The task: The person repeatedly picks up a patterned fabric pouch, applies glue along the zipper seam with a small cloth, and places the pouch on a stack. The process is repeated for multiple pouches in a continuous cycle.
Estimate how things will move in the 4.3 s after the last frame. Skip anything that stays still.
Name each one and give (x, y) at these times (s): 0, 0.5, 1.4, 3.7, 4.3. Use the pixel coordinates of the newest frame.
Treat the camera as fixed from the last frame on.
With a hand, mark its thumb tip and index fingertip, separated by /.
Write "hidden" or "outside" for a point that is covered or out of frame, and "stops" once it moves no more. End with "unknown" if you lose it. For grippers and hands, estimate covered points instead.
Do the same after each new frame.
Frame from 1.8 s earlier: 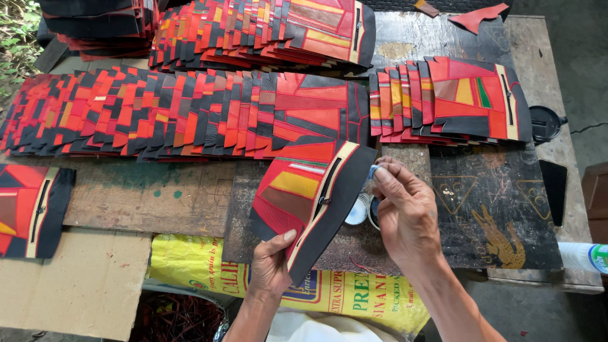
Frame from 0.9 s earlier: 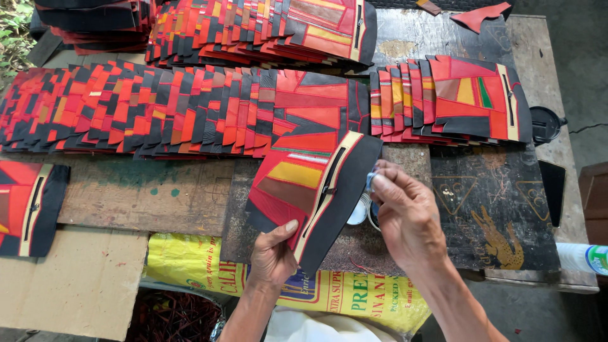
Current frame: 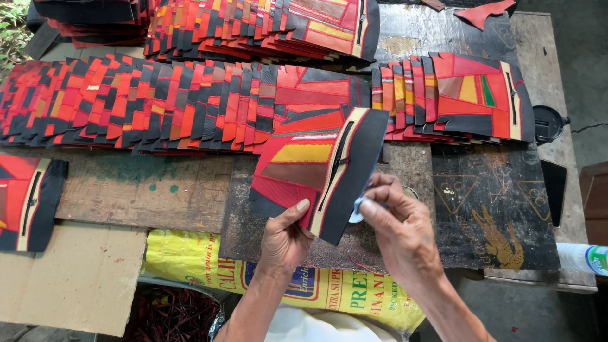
patchwork zipper pouch with yellow and brown panels: (318, 171) (316, 155) (313, 153) (30, 194) (30, 194)
patchwork zipper pouch with orange and yellow stripes: (333, 25) (333, 25) (333, 25) (333, 25) (333, 8)
small blue-stained glue cloth: (359, 204) (351, 228) (348, 226) (419, 173) (399, 194)
left hand: (298, 202)/(311, 196) (300, 191)/(310, 185) (296, 184)/(308, 179) outside (316, 16)/(293, 3)
right hand: (369, 207)/(366, 203) (355, 232)/(357, 227) (360, 225)/(361, 221) (417, 164)/(418, 160) (401, 188)/(405, 188)

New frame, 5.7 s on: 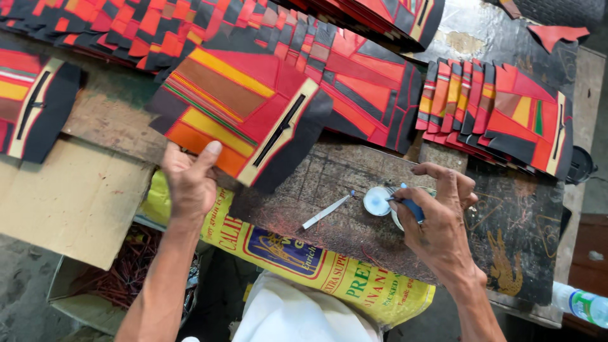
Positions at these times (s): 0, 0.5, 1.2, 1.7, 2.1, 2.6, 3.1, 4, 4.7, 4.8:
patchwork zipper pouch with orange and yellow stripes: (242, 116) (249, 124) (257, 124) (251, 126) (249, 126) (248, 150) (321, 123) (360, 131) (369, 156) (366, 156)
small blue-stained glue cloth: (391, 199) (391, 203) (396, 204) (393, 202) (399, 200) (407, 198) (417, 195) (392, 206) (435, 175) (420, 185)
left hand: (214, 149)/(198, 126) (213, 164)/(212, 158) (263, 167)/(279, 155) (281, 192)/(274, 186) (240, 166)/(249, 166) (251, 186)/(251, 167) (313, 171)/(315, 167) (345, 168)/(350, 160) (345, 190)/(351, 179) (341, 189)/(348, 179)
right hand: (395, 210)/(398, 198) (392, 213)/(397, 203) (399, 214)/(404, 203) (396, 213)/(400, 202) (393, 212)/(384, 205) (391, 210)/(386, 204) (422, 205)/(423, 199) (393, 216)/(395, 209) (443, 180)/(441, 175) (425, 191)/(426, 189)

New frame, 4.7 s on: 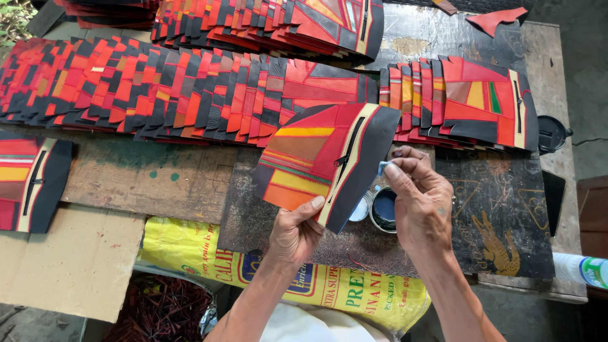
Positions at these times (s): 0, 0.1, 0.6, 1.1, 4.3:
patchwork zipper pouch with orange and yellow stripes: (325, 163) (324, 164) (323, 183) (322, 184) (30, 177)
small blue-stained glue cloth: (383, 168) (372, 181) (402, 156) (407, 151) (437, 175)
left hand: (314, 199)/(318, 188) (311, 199)/(317, 189) (303, 219)/(310, 199) (299, 220)/(308, 202) outside
right hand: (390, 172)/(388, 167) (377, 185)/(378, 183) (408, 162)/(407, 154) (415, 159)/(410, 150) (434, 172)/(439, 174)

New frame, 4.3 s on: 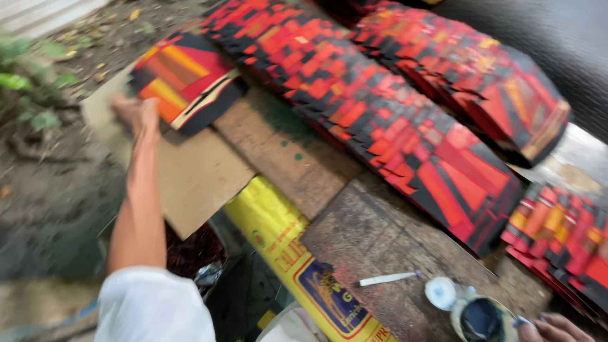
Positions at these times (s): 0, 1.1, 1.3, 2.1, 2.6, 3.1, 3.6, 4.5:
patchwork zipper pouch with yellow triangle and green stripe: (527, 106) (548, 111) (596, 89) (326, 228) (312, 206) (453, 229) (453, 229) (441, 261)
small blue-stained glue cloth: (522, 323) (503, 332) (515, 336) (500, 329) (489, 332) (508, 324) (463, 330) (509, 328)
left hand: (156, 99)/(141, 96) (516, 100)/(504, 87) (579, 71)/(563, 62) (295, 233)/(295, 211) (287, 235)/(287, 229) (408, 261)/(420, 259) (411, 257)/(420, 252) (406, 282)/(412, 275)
right hand: (521, 319)/(525, 324) (508, 333)/(511, 334) (520, 340)/(523, 340) (501, 334)/(510, 329) (483, 341)/(495, 337) (518, 335)/(517, 327) (467, 339)/(470, 334) (517, 337)/(518, 332)

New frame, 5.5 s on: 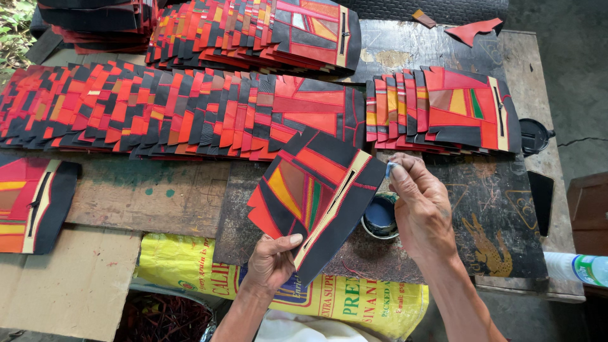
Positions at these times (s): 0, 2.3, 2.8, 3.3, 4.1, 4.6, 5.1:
patchwork zipper pouch with yellow triangle and green stripe: (313, 198) outside (15, 191) (42, 197) stops
patchwork zipper pouch with green patch and orange panels: (315, 32) (315, 32) (315, 32) (315, 32) (320, 21) outside (228, 220)
small blue-stained glue cloth: (390, 169) hidden hidden hidden (400, 211) (400, 195) (381, 211)
left hand: (295, 237)/(300, 210) outside (7, 214)/outside (8, 221)/outside (301, 34)/(275, 21) outside (174, 202)/(179, 188)

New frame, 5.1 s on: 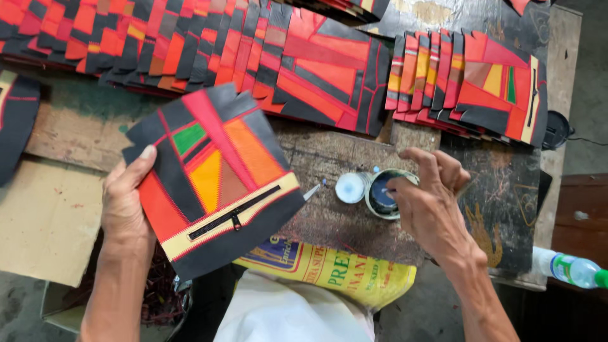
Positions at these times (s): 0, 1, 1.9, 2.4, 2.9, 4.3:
patchwork zipper pouch with green patch and orange panels: (217, 179) (199, 181) (298, 147) (306, 157) (312, 161) (341, 124)
small blue-stained glue cloth: (389, 193) hidden (380, 159) (385, 159) (411, 147) (390, 173)
left hand: (151, 150)/(158, 133) (190, 213)/(195, 195) (277, 190)/(291, 187) (284, 196)/(297, 181) (283, 200)/(296, 180) (324, 164)/(326, 141)
right hand: (394, 199)/(393, 191) (367, 196)/(355, 191) (386, 170)/(385, 164) (392, 164)/(392, 159) (421, 156)/(420, 144) (390, 184)/(389, 179)

